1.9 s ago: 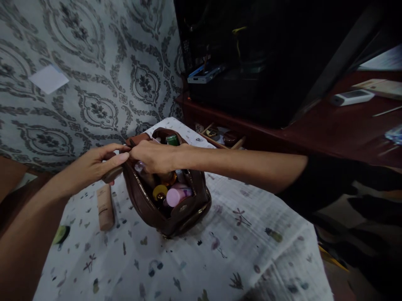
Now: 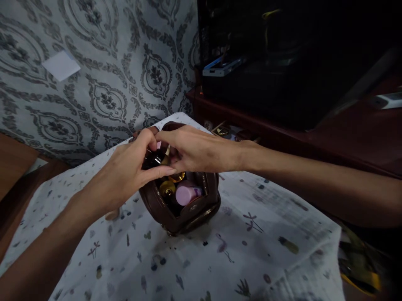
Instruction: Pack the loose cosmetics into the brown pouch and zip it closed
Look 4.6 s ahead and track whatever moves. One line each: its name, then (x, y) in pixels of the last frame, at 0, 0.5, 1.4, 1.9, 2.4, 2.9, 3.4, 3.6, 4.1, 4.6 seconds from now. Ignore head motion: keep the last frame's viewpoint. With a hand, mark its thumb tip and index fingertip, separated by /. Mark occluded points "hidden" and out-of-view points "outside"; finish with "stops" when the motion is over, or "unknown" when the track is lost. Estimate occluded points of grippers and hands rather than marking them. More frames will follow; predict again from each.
round green jar: (59, 221) (59, 221) (59, 221) (59, 221) (59, 221) (59, 221) (59, 221) (62, 230) (75, 234) (93, 242)
dark bottle with black cap: (155, 156) (158, 170) (163, 180) stops
left hand: (172, 166)/(153, 153) (166, 176)/(169, 164) unknown
right hand: (166, 167)/(158, 156) (175, 165)/(164, 160) (174, 157)/(169, 164) (184, 145)/(171, 146) outside/(139, 297) (129, 278)/(128, 249) (133, 268)/(126, 252) (133, 268)/(125, 252) (131, 274)/(128, 257) (131, 270)/(130, 255)

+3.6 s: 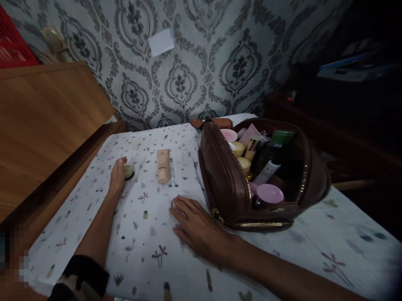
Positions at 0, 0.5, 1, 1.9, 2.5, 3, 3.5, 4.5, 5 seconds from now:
round green jar: (128, 172) (138, 180) (151, 192) (184, 204) (182, 212) (178, 211) (182, 195) (180, 202) (241, 244)
left hand: (122, 158)/(128, 159) (138, 160)/(143, 165) (143, 187)/(144, 178) (183, 194)/(185, 177) (182, 191)/(188, 183) unknown
right hand: (174, 229)/(169, 213) (174, 232)/(173, 219) (173, 230)/(173, 218) (177, 220)/(177, 192) (168, 227)/(174, 204) (171, 222)/(176, 200) (178, 216)/(182, 182) (173, 221)/(179, 189) (232, 265)/(215, 200)

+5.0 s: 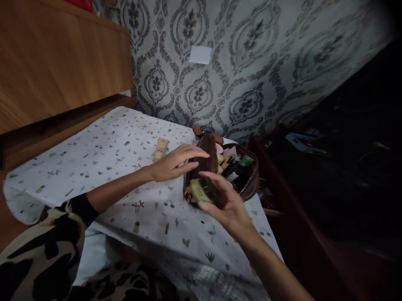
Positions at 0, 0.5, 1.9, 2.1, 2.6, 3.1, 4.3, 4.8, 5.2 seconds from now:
brown leather pouch: (223, 170) (223, 170) (223, 170) (223, 170) (224, 176) (225, 176) (216, 185) stops
round green jar: (206, 191) (243, 167) hidden (216, 182) stops
left hand: (199, 165)/(210, 161) (216, 196)/(226, 184) (217, 186)/(227, 177) (210, 139)/(215, 137) (227, 128)/(211, 143) (219, 114)/(201, 137) (164, 154)/(166, 147) (163, 157)/(164, 145) (163, 163)/(165, 154)
right hand: (198, 197)/(199, 173) (232, 168)/(239, 155) (245, 157)/(249, 144) (256, 147)/(241, 147) (269, 135)/(256, 154) (281, 126)/(264, 150) (229, 181)/(231, 177) (238, 185)/(237, 183) unknown

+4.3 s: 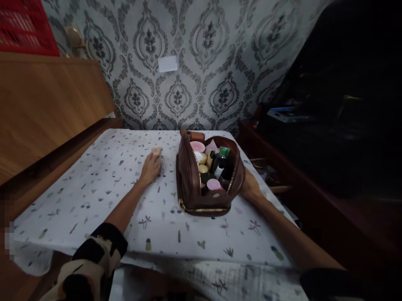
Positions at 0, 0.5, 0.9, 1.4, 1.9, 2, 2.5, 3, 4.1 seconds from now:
beige cosmetic tube: (155, 156) (156, 157) (163, 160) (146, 157) (219, 141) (238, 140) (243, 142) (243, 146) (190, 158)
left hand: (159, 163)/(159, 156) (159, 166)/(157, 154) (161, 173)/(160, 163) (137, 156)/(142, 158) (215, 169)/(202, 137) (230, 179)/(235, 142) (187, 154)/(191, 155) (201, 153)/(205, 159) (177, 129)/(171, 130)
right hand: (228, 171)/(229, 167) (237, 172)/(235, 170) unknown

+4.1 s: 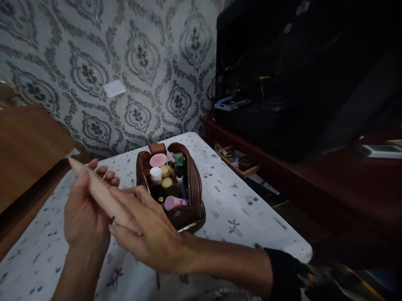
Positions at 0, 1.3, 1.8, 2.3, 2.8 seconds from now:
beige cosmetic tube: (104, 196) (90, 209) (80, 223) (105, 248) (106, 262)
right hand: (105, 232)/(103, 187) (107, 242)/(117, 207) (112, 246)/(119, 227) (141, 242)/(138, 230) (134, 281)/(146, 247)

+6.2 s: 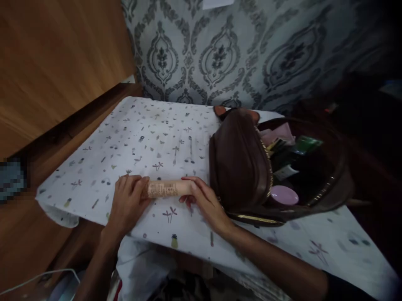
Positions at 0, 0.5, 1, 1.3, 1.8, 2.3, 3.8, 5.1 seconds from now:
beige cosmetic tube: (160, 189) (162, 187) (164, 188) (163, 188) (171, 187) (296, 181) (305, 154) (328, 141)
left hand: (150, 190)/(148, 180) (169, 191)/(173, 182) (163, 187)/(164, 183) (158, 187)/(164, 182) (162, 179)/(170, 178) (263, 126)/(331, 90) (283, 149)/(249, 151) (256, 153)/(250, 144)
right hand: (189, 182)/(181, 182) (183, 193)/(181, 186) (184, 187)/(184, 187) (186, 187)/(188, 190) (192, 201)/(197, 198) (355, 271)/(296, 218) (301, 157)/(312, 145) (320, 141)/(340, 140)

